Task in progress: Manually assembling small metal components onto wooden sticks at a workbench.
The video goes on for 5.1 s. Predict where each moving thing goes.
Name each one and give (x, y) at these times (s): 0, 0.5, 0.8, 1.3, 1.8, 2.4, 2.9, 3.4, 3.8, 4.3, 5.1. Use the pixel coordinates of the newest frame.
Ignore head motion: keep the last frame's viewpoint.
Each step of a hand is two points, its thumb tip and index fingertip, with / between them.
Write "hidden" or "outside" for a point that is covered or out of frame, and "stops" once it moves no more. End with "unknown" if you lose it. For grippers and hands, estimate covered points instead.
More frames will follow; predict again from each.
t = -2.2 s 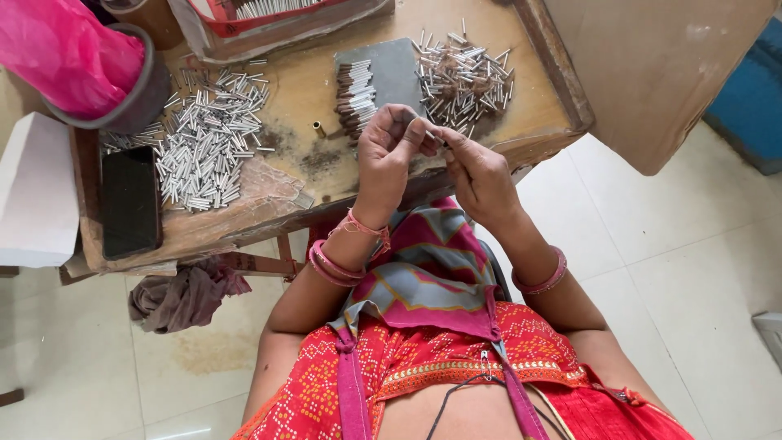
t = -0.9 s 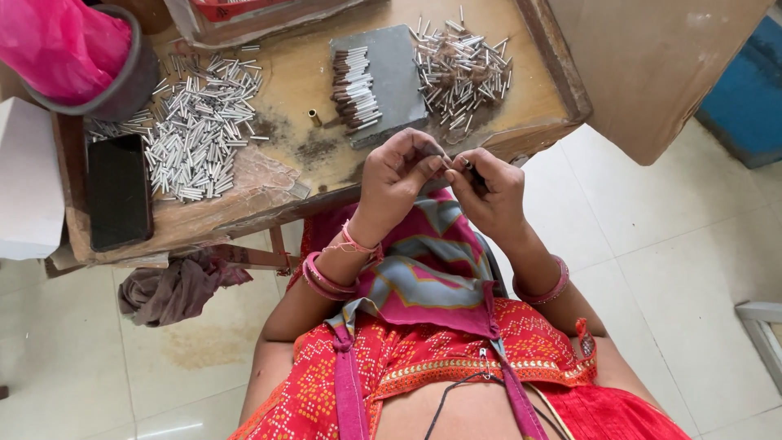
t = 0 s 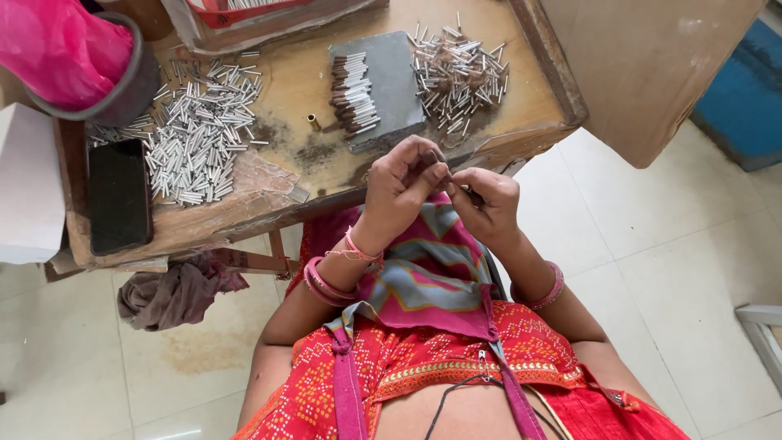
small dark metal hand tool: (474, 197) (474, 199) (477, 163) (485, 127) (443, 149) (466, 173) (478, 179) (492, 141) (461, 141) (452, 122) (467, 165)
silver tube with brown bristles: (445, 172) (448, 180) (428, 158) (368, 118) hidden hidden hidden hidden hidden hidden hidden
silver tube with brown bristles: hidden hidden hidden (459, 123) (433, 133) (435, 148) (446, 164) (415, 134) (367, 108) hidden hidden
silver tube with brown bristles: hidden hidden hidden hidden hidden hidden hidden hidden (446, 132) (434, 110) (436, 139)
left hand: (444, 168)/(440, 161) (440, 170)/(438, 167) (422, 164)/(419, 154) (376, 120)/(370, 104) (420, 118)/(420, 116) (424, 139)/(421, 134) (436, 155)/(437, 151) (405, 138)/(406, 131) (372, 104)/(370, 100) (424, 116)/(433, 100) (426, 136)/(427, 129)
right hand: (448, 185)/(451, 184) (451, 185)/(456, 186) (454, 150)/(459, 151) (467, 126)/(475, 122) (445, 144)/(431, 119) (446, 164)/(437, 149) (450, 169)/(459, 168) (475, 126)/(474, 134) (455, 140)/(460, 131) (453, 124)/(445, 109) (448, 155)/(438, 141)

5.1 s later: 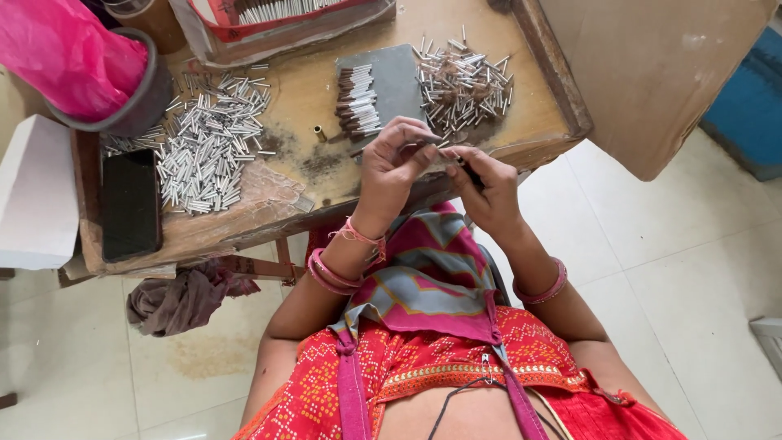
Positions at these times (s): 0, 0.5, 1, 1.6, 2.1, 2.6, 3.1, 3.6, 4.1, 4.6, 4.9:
small dark metal hand tool: (472, 175) (485, 180) (484, 190) (479, 187) (475, 157) (471, 129) (441, 145) (466, 177) (477, 182) (481, 189) (475, 194)
silver tube with brown bristles: (441, 149) (452, 164) (452, 163) (446, 176) (370, 116) hidden hidden hidden hidden hidden hidden
silver tube with brown bristles: hidden hidden hidden hidden hidden (443, 132) (423, 128) (436, 153) (448, 167) (451, 174) (446, 176)
left hand: (431, 147)/(432, 140) (441, 156)/(441, 153) (450, 166)/(451, 164) (444, 180)/(441, 170) (373, 118)/(369, 110) (435, 143)/(443, 127) (414, 122)/(415, 119) (421, 143)/(421, 138) (439, 159)/(436, 156) (448, 172)/(444, 168) (444, 171)/(436, 168)
right hand: (453, 165)/(443, 151) (456, 171)/(464, 170) (457, 184)/(459, 179) (454, 178)/(460, 175) (447, 137)/(450, 132) (454, 136)/(446, 137) (441, 148)/(431, 120) (451, 167)/(439, 142) (457, 175)/(459, 173) (452, 185)/(457, 178) (452, 182)/(458, 181)

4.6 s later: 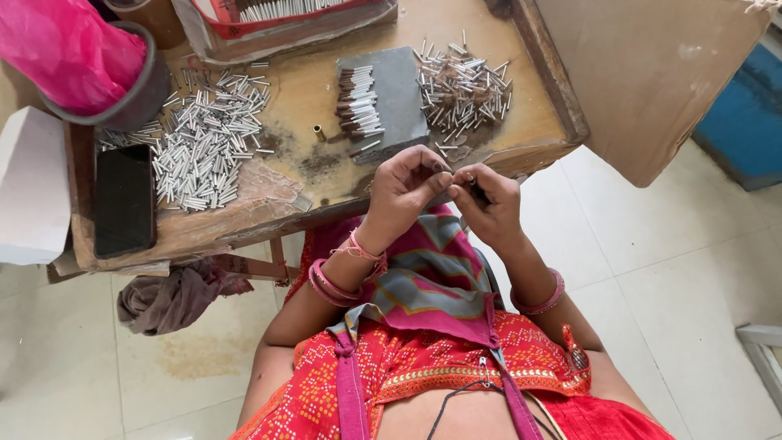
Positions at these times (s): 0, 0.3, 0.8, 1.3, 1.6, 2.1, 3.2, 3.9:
small dark metal hand tool: (479, 193) (473, 197) (464, 156) (475, 141) (443, 151) (461, 176) (475, 199) (470, 162)
silver tube with brown bristles: (450, 177) (444, 179) (363, 119) hidden hidden hidden hidden hidden
silver tube with brown bristles: hidden hidden hidden (446, 134) (431, 134) (435, 152) (448, 174) (395, 139)
left hand: (446, 175)/(443, 171) (443, 174)/(435, 171) (366, 118)/(360, 108) (435, 146)/(446, 132) (418, 127)/(418, 122) (426, 149)/(425, 144) (442, 173)/(439, 169) (394, 143)/(389, 137)
right hand: (451, 188)/(455, 181) (451, 185)/(456, 185) (455, 149)/(458, 145) (456, 144)/(453, 139) (447, 152)/(434, 129) (449, 168)/(442, 136) (449, 187)/(456, 185) (454, 147)/(452, 147)

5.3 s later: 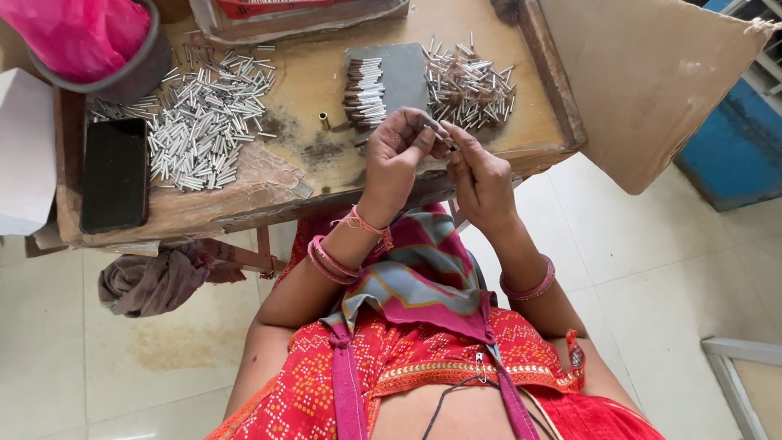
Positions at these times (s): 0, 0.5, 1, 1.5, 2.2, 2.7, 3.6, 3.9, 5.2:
small dark metal hand tool: (453, 152) (463, 169) (482, 191) (484, 201) (482, 180) (462, 157) (454, 171) (459, 190) (479, 205)
silver tube with brown bristles: (439, 132) (443, 149) (457, 175) (460, 175) (442, 167) (389, 125) hidden hidden hidden
silver tube with brown bristles: hidden hidden hidden hidden hidden (439, 149) (440, 157) (429, 155) (451, 186)
left hand: (430, 131)/(431, 124) (435, 143)/(437, 136) (451, 168)/(450, 162) (457, 179)/(455, 174) (432, 167)/(430, 156) (406, 127)/(399, 114) (442, 161)/(439, 157) (428, 156)/(427, 152) (454, 184)/(449, 177)
right hand: (455, 151)/(446, 125) (462, 166)/(451, 145) (461, 182)/(467, 180) (462, 193)/(465, 187) (459, 167)/(462, 170) (448, 153)/(454, 148) (448, 171)/(448, 133) (447, 177)/(439, 148) (457, 190)/(455, 190)

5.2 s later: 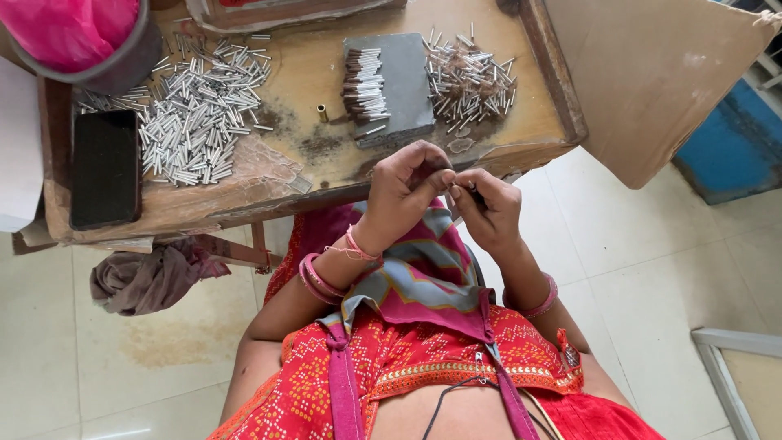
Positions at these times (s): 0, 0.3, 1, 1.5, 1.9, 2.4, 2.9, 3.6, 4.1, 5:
small dark metal hand tool: (478, 198) (470, 197) (442, 113) (484, 116) (480, 113) (454, 130) (466, 130) (475, 124) (438, 128) (480, 175)
silver tube with brown bristles: (450, 178) (446, 175) (354, 88) hidden hidden hidden hidden hidden hidden hidden
silver tube with brown bristles: hidden hidden hidden hidden hidden (441, 124) (450, 118) (447, 113) (424, 109) (453, 161)
left hand: (453, 177)/(448, 170) (445, 171)/(440, 169) (363, 89)/(358, 81) (452, 115)/(448, 93) (435, 91)/(432, 84) (421, 110)/(427, 91) (429, 115)/(433, 102) (444, 114)/(438, 102) (412, 94)/(410, 95) (444, 158)/(446, 151)
right hand: (456, 183)/(453, 183) (452, 183)/(453, 181) (436, 111)/(435, 102) (466, 105)/(471, 97) (468, 103)/(472, 95) (439, 126)/(446, 111) (456, 124)/(458, 112) (447, 117)/(455, 110) (445, 126)/(433, 103) (456, 166)/(464, 163)

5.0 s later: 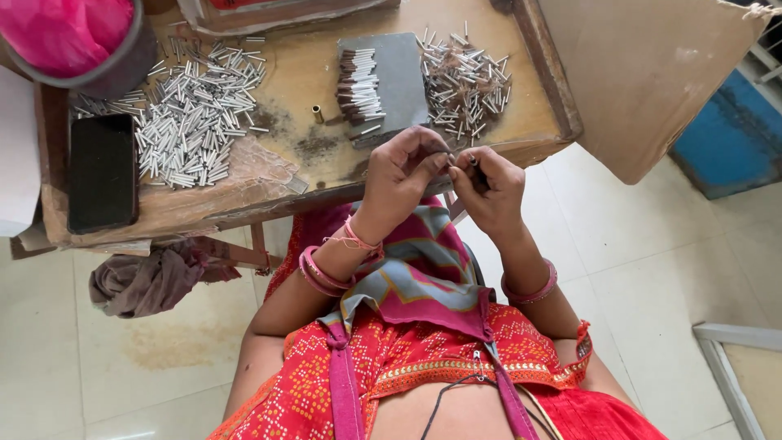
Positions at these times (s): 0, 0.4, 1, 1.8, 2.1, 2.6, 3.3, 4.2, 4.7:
small dark metal hand tool: (478, 175) (473, 178) (470, 196) (463, 149) (443, 154) (477, 167) (448, 171) (473, 184) (473, 189)
silver tube with brown bristles: (451, 161) (453, 161) (444, 176) (406, 126) (361, 90) hidden hidden hidden hidden
silver tube with brown bristles: hidden hidden hidden (430, 143) (428, 141) (442, 152) (430, 160) (448, 168) (448, 172)
left hand: (442, 159)/(444, 152) (445, 162)/(444, 153) (441, 162)/(441, 166) (402, 132)/(397, 123) (365, 96)/(363, 87) (437, 149)/(437, 150) (431, 157)/(428, 152) (444, 164)/(437, 159) (447, 170)/(440, 166)
right hand: (454, 167)/(462, 163) (452, 166)/(457, 163) (446, 182)/(452, 178) (449, 136)/(453, 131) (436, 148)/(440, 141) (448, 159)/(452, 152) (438, 168)/(433, 134) (451, 172)/(454, 174) (450, 176)/(454, 176)

